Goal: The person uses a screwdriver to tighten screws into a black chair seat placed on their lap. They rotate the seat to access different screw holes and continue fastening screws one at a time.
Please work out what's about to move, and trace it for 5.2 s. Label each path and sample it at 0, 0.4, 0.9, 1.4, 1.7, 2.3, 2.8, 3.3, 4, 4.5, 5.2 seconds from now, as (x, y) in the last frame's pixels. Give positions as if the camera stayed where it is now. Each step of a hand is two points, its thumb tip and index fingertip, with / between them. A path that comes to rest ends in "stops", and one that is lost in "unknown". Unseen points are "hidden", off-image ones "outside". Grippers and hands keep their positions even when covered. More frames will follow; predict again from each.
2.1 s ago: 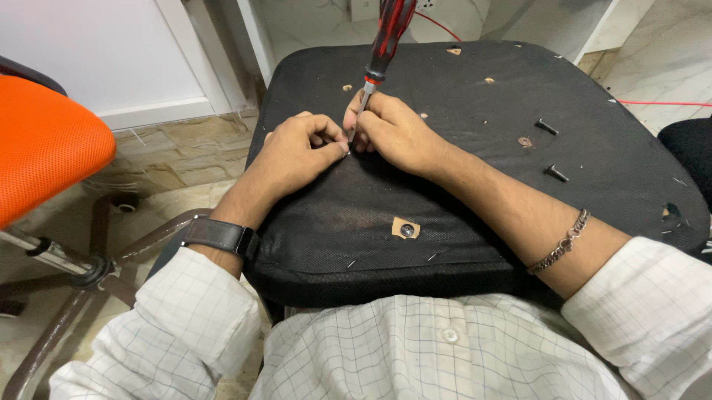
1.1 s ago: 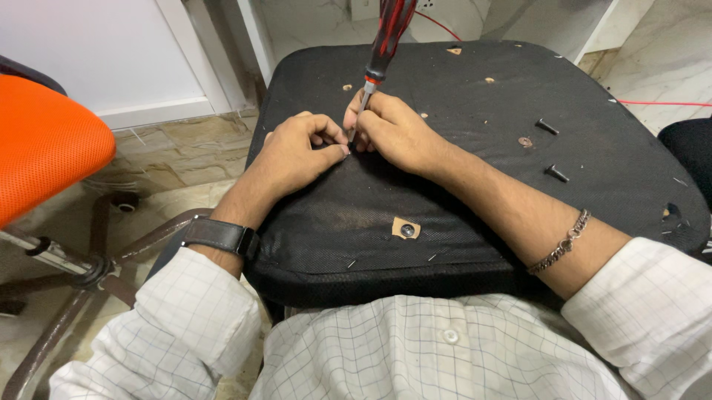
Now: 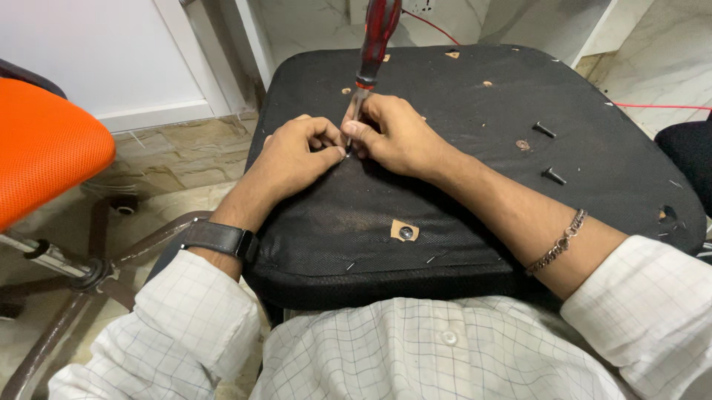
red and black screwdriver: (368, 71) (366, 74) (359, 72) (357, 73) (355, 76) (364, 73) (351, 71) (351, 69) (351, 68) (351, 71) (572, 21)
left hand: (340, 157)/(337, 152) (343, 159)/(337, 149) (343, 158)/(337, 152) (340, 157)/(335, 148) (341, 158)/(336, 149) (340, 157)/(334, 147) (339, 153)/(335, 146) (340, 154)/(336, 143) (340, 153)/(335, 146) (338, 157)/(333, 151) (458, 175)/(444, 164)
right hand: (348, 127)/(349, 132) (344, 130)/(350, 133) (344, 113)/(345, 128) (347, 109)/(336, 116) (338, 117)/(354, 123) (358, 111)/(343, 119) (339, 117)/(348, 119) (351, 109)/(341, 118) (346, 112)/(335, 114) (340, 121)/(345, 121) outside/(582, 4)

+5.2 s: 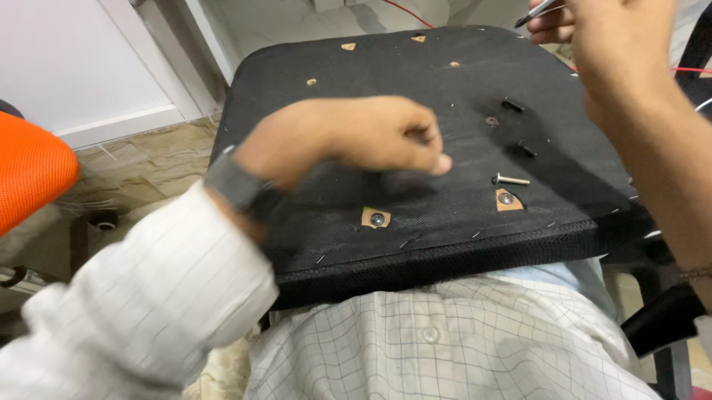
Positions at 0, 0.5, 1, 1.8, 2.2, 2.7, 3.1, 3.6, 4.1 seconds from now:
black chair seat: (417, 153) (417, 153) (417, 153) (417, 153) (417, 153) (417, 153) (427, 145) (432, 140) (434, 142)
red and black screwdriver: (538, 10) (656, 30) (640, 40) (597, 45) (584, 48) (569, 38) (592, 64) (607, 62) (643, 72)
black screw: (513, 106) (534, 101) (521, 102) (394, 52) (383, 60) hidden hidden hidden hidden
black screw: (526, 150) (526, 150) (526, 150) (526, 150) (551, 183) (568, 183) stops
left hand: (439, 170)/(426, 159) (527, 113)/(543, 96) (510, 104)/(505, 99) (401, 35)/(386, 49) (401, 60)/(379, 69) (425, 38)/(409, 81) (418, 149)/(395, 171) (332, 194)/(327, 201) (331, 183)/(316, 198)
right hand: outside (602, 47)/(590, 60) (582, 68)/(575, 79) (554, 78)/(541, 89) (544, 81)/(534, 91) (548, 80)/(535, 78) (612, 91)/(605, 96) (607, 83)/(626, 77) (618, 93)/(620, 108)

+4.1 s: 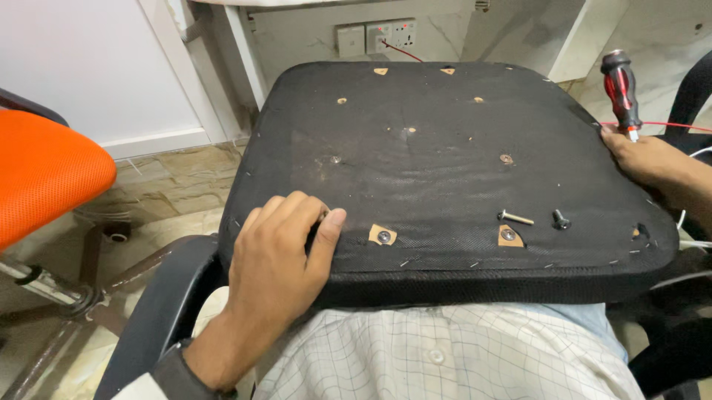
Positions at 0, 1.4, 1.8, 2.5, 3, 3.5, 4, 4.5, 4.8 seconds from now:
black chair seat: (434, 173) (420, 159) (427, 167) (431, 184) (399, 186) (408, 195) (414, 191) (401, 192) (401, 192)
red and black screwdriver: (626, 113) (639, 145) (596, 91) (612, 128) (567, 179) (546, 182) (557, 101) (550, 106) (553, 100)
black screw: hidden hidden hidden (318, 177) (272, 154) (315, 180) (401, 192) (494, 177) (495, 173)
black screw: (561, 220) (561, 220) (561, 220) (561, 220) (266, 188) (276, 184) (289, 177) (311, 167) (311, 167)
left hand: (337, 211)/(322, 224) (446, 183)/(433, 187) (453, 209)/(441, 206) (321, 185)/(328, 187) (275, 163)/(275, 164) (315, 191)/(313, 195) (397, 202)/(373, 201) (495, 188)/(488, 178) (497, 186)/(489, 175)
right hand: (604, 132)/(607, 145) (608, 155)/(623, 144) (586, 114)/(582, 112) (612, 152)/(618, 132) (586, 194)/(585, 176) (570, 200)/(568, 172) (544, 120)/(549, 148) (528, 118)/(532, 147) (537, 108)/(531, 134)

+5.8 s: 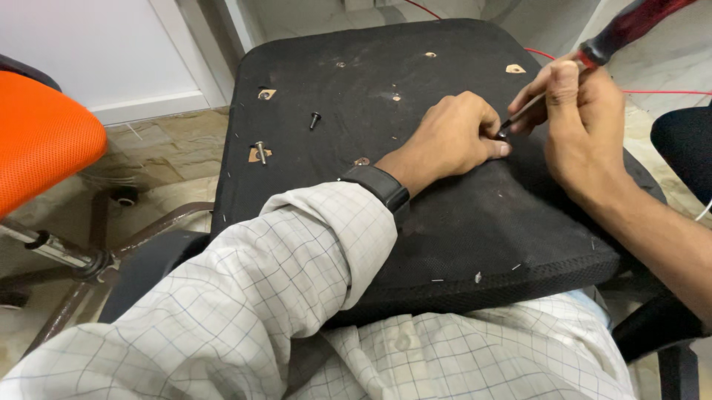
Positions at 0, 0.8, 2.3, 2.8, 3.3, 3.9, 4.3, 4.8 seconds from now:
red and black screwdriver: (596, 51) (595, 51) (577, 58) (605, 54) (602, 50) (565, 62) (581, 57) (576, 56)
left hand: (508, 150)/(493, 143) (498, 144)/(492, 133) (502, 142)/(497, 135) (507, 143)/(486, 147) (506, 144)/(496, 137) (505, 145)/(498, 126) (492, 143)/(490, 134) (496, 147)/(491, 138)
right hand: (568, 64)/(540, 92) (559, 67)/(537, 87) (547, 72)/(531, 95) (564, 68)/(539, 89) (565, 63)/(544, 85) (536, 77)/(518, 104) (552, 68)/(528, 97) (544, 70)/(526, 95)

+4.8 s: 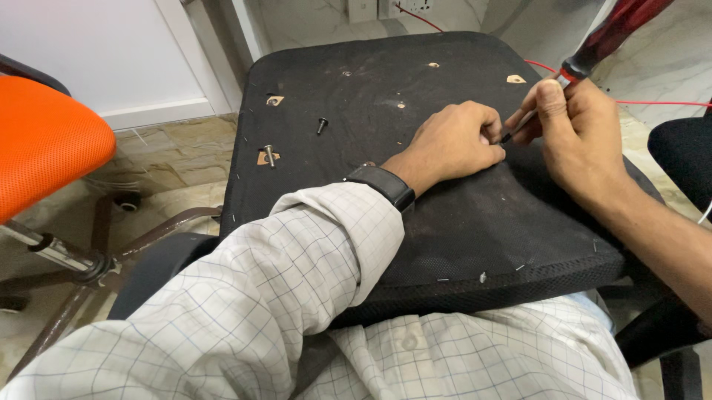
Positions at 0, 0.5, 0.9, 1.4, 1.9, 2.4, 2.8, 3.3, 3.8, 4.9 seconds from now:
red and black screwdriver: (576, 68) (567, 69) (561, 69) (559, 67) (539, 45) (550, 58) (547, 63) (550, 63) (551, 61) (565, 61)
left hand: (498, 155)/(494, 146) (501, 156)/(483, 150) (502, 156)/(486, 147) (497, 152)/(482, 139) (502, 152)/(482, 138) (503, 153)/(480, 139) (501, 152)/(486, 133) (501, 148)/(487, 135) (507, 151)/(484, 141) (500, 151)/(479, 150)
right hand: (545, 81)/(528, 105) (536, 90)/(516, 99) (522, 100)/(519, 107) (518, 106)/(510, 105) (512, 101)/(507, 101) (526, 91)/(509, 94) (516, 98)/(512, 103) (518, 94)/(514, 100) (519, 94)/(516, 101) (528, 85)/(520, 87)

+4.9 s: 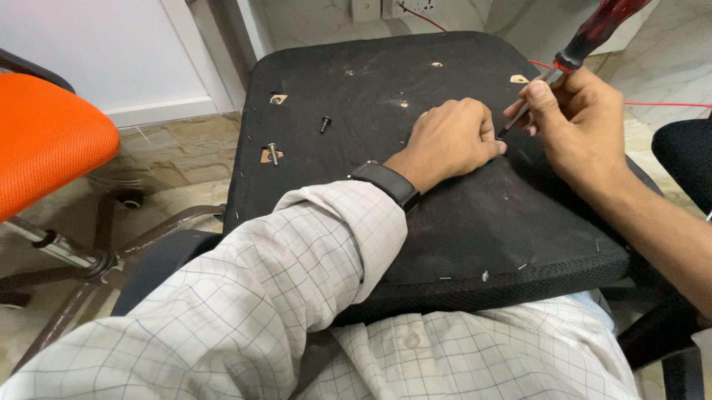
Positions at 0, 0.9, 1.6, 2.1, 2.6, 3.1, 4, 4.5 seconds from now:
red and black screwdriver: (568, 59) (569, 58) (568, 58) (569, 57) (556, 57) (549, 54) (545, 51) (572, 62)
right hand: (532, 83)/(523, 86) (532, 81)/(523, 86) (530, 83)/(521, 84) (530, 85)/(522, 87) (522, 89)/(513, 96) (514, 100)/(516, 98) (516, 94)/(518, 101) (528, 93)/(528, 92)

